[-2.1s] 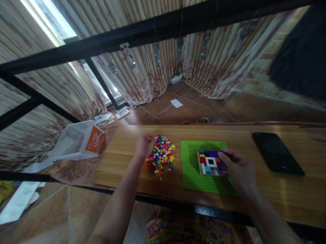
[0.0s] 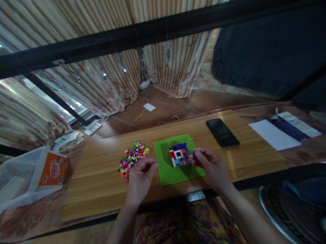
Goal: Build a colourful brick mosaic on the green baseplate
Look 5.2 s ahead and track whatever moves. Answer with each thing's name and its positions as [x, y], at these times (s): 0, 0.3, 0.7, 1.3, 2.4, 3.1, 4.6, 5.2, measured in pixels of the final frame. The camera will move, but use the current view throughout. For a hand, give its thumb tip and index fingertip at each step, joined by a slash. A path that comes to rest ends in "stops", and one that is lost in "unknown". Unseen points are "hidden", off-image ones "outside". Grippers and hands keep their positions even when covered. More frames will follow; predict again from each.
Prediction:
small dark blue brick: [192, 156] [192, 145] [188, 145] [187, 146] [187, 144] [186, 144] hidden hidden
small dark blue brick: hidden hidden hidden hidden hidden [129, 158] [160, 169] [187, 167]
left hand: [157, 165]/[156, 164] [142, 154]/[144, 155] [140, 156]/[141, 155] [138, 156]/[139, 156] [136, 157]/[138, 157] [132, 157]/[134, 155] [160, 172]/[162, 168] [179, 175]/[181, 164]
right hand: [195, 152]/[193, 154] [192, 146]/[192, 144] [189, 147]/[187, 145] [188, 147]/[188, 146] [187, 146]/[189, 143] [185, 146]/[188, 142] [175, 168]/[173, 163] [190, 168]/[188, 167]

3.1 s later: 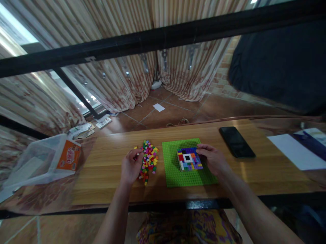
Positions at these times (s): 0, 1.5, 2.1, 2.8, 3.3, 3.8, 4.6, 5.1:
small dark blue brick: [138, 154] [169, 169] [197, 171] [198, 155] [197, 155] [199, 156] hidden hidden
left hand: [141, 153]/[143, 152] [169, 173]/[171, 168] [188, 179]/[191, 167] [174, 171]/[176, 166] [196, 169]/[197, 156] [201, 172]/[197, 157] [140, 169]/[141, 162] [131, 171]/[135, 168]
right hand: [195, 150]/[199, 147] [185, 170]/[183, 165] [201, 172]/[198, 172] [199, 156]/[197, 155] [198, 155]/[198, 153] [198, 157]/[197, 154] [147, 163]/[143, 163] [153, 160]/[150, 162]

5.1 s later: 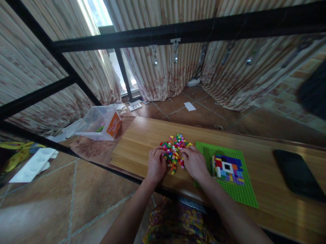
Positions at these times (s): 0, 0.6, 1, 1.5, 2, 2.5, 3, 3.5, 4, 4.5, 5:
small dark blue brick: hidden [183, 153] [187, 159] [249, 176] [244, 170] [245, 170] [236, 169] [236, 168] [234, 168] hidden hidden
small dark blue brick: hidden [171, 152] [172, 151] [174, 150] [183, 150] [191, 158] [193, 160] [188, 152] [187, 146] [219, 171] [238, 180]
left hand: [162, 155]/[167, 154] [168, 156]/[173, 151] [170, 154]/[173, 151] [173, 151]/[174, 150] [182, 152]/[181, 150] [192, 161]/[193, 156] [195, 163]/[194, 161] [190, 156]/[187, 154] [191, 147]/[186, 145] [223, 172]/[219, 165] [244, 187]/[235, 176]
right hand: [184, 154]/[180, 155] [184, 155]/[181, 156] [188, 161]/[185, 160] [254, 181]/[250, 176] [248, 173]/[242, 171] [249, 175]/[244, 171] [237, 172]/[235, 171] [240, 172]/[235, 170] [236, 170]/[230, 170] [247, 184]/[238, 176] [246, 190]/[240, 184]

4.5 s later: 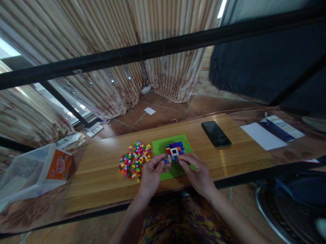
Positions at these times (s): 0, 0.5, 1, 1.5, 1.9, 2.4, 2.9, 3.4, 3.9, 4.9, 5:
small dark blue brick: [166, 161] [178, 161] [180, 152] [179, 152] [180, 153] hidden hidden hidden hidden hidden hidden
small dark purple brick: hidden hidden hidden hidden hidden [160, 162] [182, 165] [183, 145] [182, 146] hidden hidden
left hand: [166, 161]/[166, 156] [181, 164]/[178, 158] [170, 164]/[168, 161] [159, 173]/[160, 169] [144, 160]/[146, 155] [162, 163]/[163, 164] [185, 166]/[184, 167] [165, 162]/[164, 162] [163, 162]/[162, 163] [148, 180]/[149, 180] [142, 187]/[144, 185]
right hand: [181, 161]/[176, 158] [182, 166]/[179, 164] [181, 152]/[181, 152] [181, 154]/[180, 154] [181, 154]/[182, 153] [181, 166]/[176, 161] [184, 167]/[181, 170] [184, 146]/[183, 147] [183, 146]/[184, 146] [196, 161]/[196, 160] [196, 167]/[196, 165]

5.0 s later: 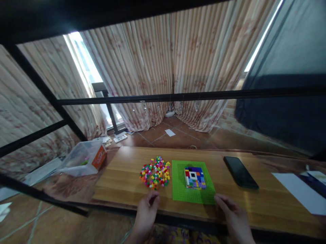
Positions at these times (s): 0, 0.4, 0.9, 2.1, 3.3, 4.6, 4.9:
bunch of dark green bricks: hidden hidden hidden hidden [168, 185] [156, 185] hidden
left hand: [160, 197]/[161, 197] [154, 210]/[159, 200] [162, 201]/[162, 191] [162, 198]/[164, 188] [149, 188]/[151, 185] [158, 186]/[161, 186] [159, 185]/[162, 186]
right hand: [216, 197]/[215, 197] [196, 232]/[195, 231] outside outside [171, 185]/[170, 187] [163, 180]/[161, 183] [166, 182]/[163, 182]

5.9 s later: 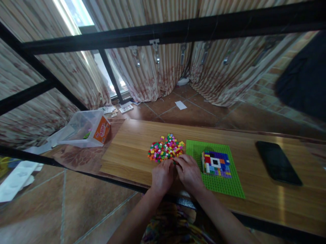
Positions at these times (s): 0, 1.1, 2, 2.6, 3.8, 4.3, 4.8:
bunch of dark green bricks: hidden [162, 167] [164, 168] [159, 173] [159, 161] hidden hidden
left hand: [171, 165]/[173, 164] [165, 157]/[165, 164] [164, 158]/[168, 162] [164, 164]/[164, 167] [169, 158]/[167, 160] [163, 158]/[162, 160] [166, 157]/[166, 164]
right hand: [177, 164]/[173, 160] [175, 157]/[171, 156] [171, 160]/[167, 160] [174, 159]/[170, 159] [173, 156]/[169, 156] [170, 155]/[169, 155] [169, 159]/[167, 159]

